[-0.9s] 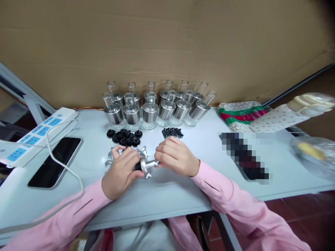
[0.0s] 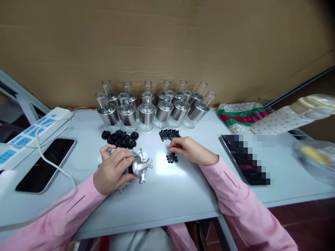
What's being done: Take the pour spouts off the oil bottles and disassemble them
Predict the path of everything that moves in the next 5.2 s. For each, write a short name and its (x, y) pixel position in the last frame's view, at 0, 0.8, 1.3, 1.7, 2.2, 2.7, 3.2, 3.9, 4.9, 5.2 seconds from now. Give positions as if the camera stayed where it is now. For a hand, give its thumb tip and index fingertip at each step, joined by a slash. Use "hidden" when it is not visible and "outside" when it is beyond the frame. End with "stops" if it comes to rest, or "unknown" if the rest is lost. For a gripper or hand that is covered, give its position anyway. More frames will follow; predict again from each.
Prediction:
silver pour spout: (140, 167) (140, 166) (141, 166) (146, 167) (151, 177) (151, 174) (150, 170) (163, 154) (163, 149) (162, 150)
black rubber stopper: (131, 168) (131, 168) (133, 167) (137, 167) (142, 178) (142, 175) (143, 172) (112, 156) (109, 133) (114, 131)
left hand: (136, 175)/(135, 164) (137, 175)/(136, 163) (138, 173)/(136, 163) (142, 175)/(138, 167) (146, 182)/(143, 174) (143, 177)/(142, 169) (140, 172)/(140, 167) (116, 158)/(118, 158) (108, 133)/(110, 126) (109, 135)/(115, 130)
right hand: (171, 149)/(171, 153) (181, 162)/(170, 155) (174, 165)/(169, 155) (159, 170)/(157, 148) (154, 182)/(159, 173) (155, 179)/(161, 174) (154, 164)/(164, 179) (164, 162)/(162, 160) (167, 153)/(162, 149) (165, 154)/(161, 150)

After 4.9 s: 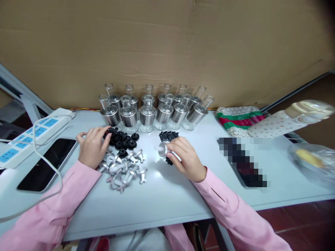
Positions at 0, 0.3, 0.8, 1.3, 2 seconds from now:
silver pour spout: (163, 150) (162, 151) (161, 152) (158, 153) (153, 161)
black rubber stopper: (111, 133) (116, 132) (118, 131) stops
left hand: (109, 134)/(111, 127) (111, 136)/(116, 131) (114, 137)/(118, 130) (114, 137)/(118, 132) (116, 139)/(120, 133)
right hand: (167, 154)/(162, 150) (165, 154)/(161, 151) (164, 155)/(160, 152) (163, 154)/(158, 150) (155, 167)/(156, 165)

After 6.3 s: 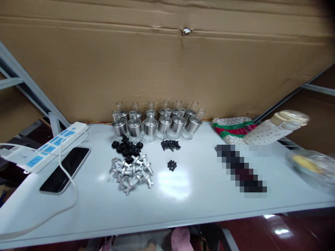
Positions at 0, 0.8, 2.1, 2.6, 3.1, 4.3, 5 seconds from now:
silver pour spout: (148, 167) (148, 167) (148, 167) (148, 167) (148, 167) (166, 172) (160, 177)

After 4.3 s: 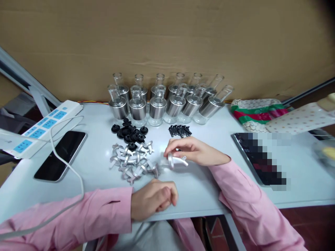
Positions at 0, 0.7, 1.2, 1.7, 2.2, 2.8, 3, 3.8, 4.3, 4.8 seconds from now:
silver pour spout: (174, 161) (167, 166) (163, 164) (163, 163) (164, 163) (165, 163) (166, 164) (165, 165) (165, 167) (168, 168)
long black nozzle cap: hidden hidden hidden (177, 142) (179, 138) (177, 154) (176, 155) (174, 156) (175, 156) (179, 159)
left hand: (170, 188)/(171, 208) (170, 172)/(170, 188) (168, 169)/(169, 187) (168, 168)/(170, 185) (168, 169)/(171, 186) (170, 170)/(171, 187) (170, 171)/(169, 190) (170, 172)/(169, 191) (171, 173)/(170, 192) (171, 174)/(170, 193)
right hand: (171, 156)/(165, 158) (175, 160)/(172, 159) (184, 146)/(183, 147) (177, 141)/(175, 144) (179, 139)/(178, 140) (177, 162)/(176, 149) (176, 164)/(174, 148) (176, 158)/(163, 153) (177, 157)/(163, 156) (182, 159)/(170, 161)

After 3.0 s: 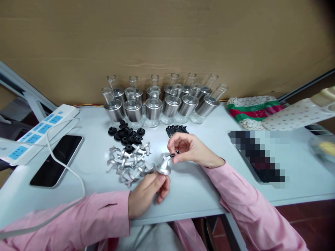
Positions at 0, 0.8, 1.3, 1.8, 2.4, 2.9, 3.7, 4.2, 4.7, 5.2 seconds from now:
silver pour spout: (164, 165) (163, 166) (164, 168) (166, 169) (184, 150) (182, 149) (177, 150) (172, 148) (172, 150) (172, 154)
black rubber stopper: (123, 125) (123, 125) (123, 125) (123, 125) (124, 126) (123, 124) (164, 161) (165, 155) (165, 156) (167, 158)
long black nozzle cap: (172, 155) (170, 156) (171, 157) (175, 160) (192, 141) (192, 141) (190, 145) (184, 144) hidden hidden
left hand: (166, 172)/(166, 191) (166, 173)/(166, 193) (167, 174)/(167, 194) (167, 175)/(168, 195) (121, 126)/(123, 122) (119, 124)/(121, 125) (149, 174)/(158, 172) (158, 167)/(162, 168) (162, 167)/(165, 168) (161, 169)/(167, 169)
right hand: (172, 165)/(170, 149) (172, 159)/(159, 154) (173, 157)/(158, 158) (177, 160)/(166, 162) (192, 141)/(182, 143) (192, 141)/(182, 142) (191, 145)/(179, 142) (184, 145)/(173, 142) (178, 148)/(174, 147) (177, 152)/(174, 150)

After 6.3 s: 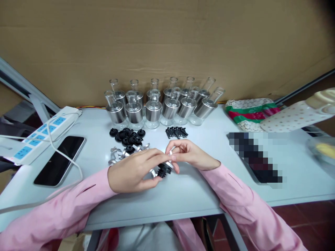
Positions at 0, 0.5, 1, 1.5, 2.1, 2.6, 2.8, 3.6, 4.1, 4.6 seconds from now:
silver pour spout: (169, 163) (162, 155) (160, 162) (156, 163) (156, 169) (157, 170) (156, 171) (157, 161) (158, 165) (159, 166)
black rubber stopper: (164, 169) (160, 165) (159, 170) (155, 172) (156, 176) (156, 176) (156, 178) (159, 168) (158, 172) (161, 174)
left hand: (159, 174)/(174, 161) (161, 169)/(167, 158) (164, 176)/(158, 165) (161, 176)/(153, 169) (162, 180)/(151, 174) (161, 177)/(150, 175) (162, 178)/(152, 176) (158, 175)/(155, 162) (158, 176)/(159, 166) (158, 176)/(156, 166)
right hand: (169, 158)/(167, 157) (180, 150)/(163, 141) (167, 173)/(158, 160) (160, 175)/(158, 165) (163, 182)/(157, 170) (160, 188)/(158, 171) (160, 189)/(157, 172) (162, 175)/(155, 158) (160, 178)/(157, 166) (167, 180)/(156, 167)

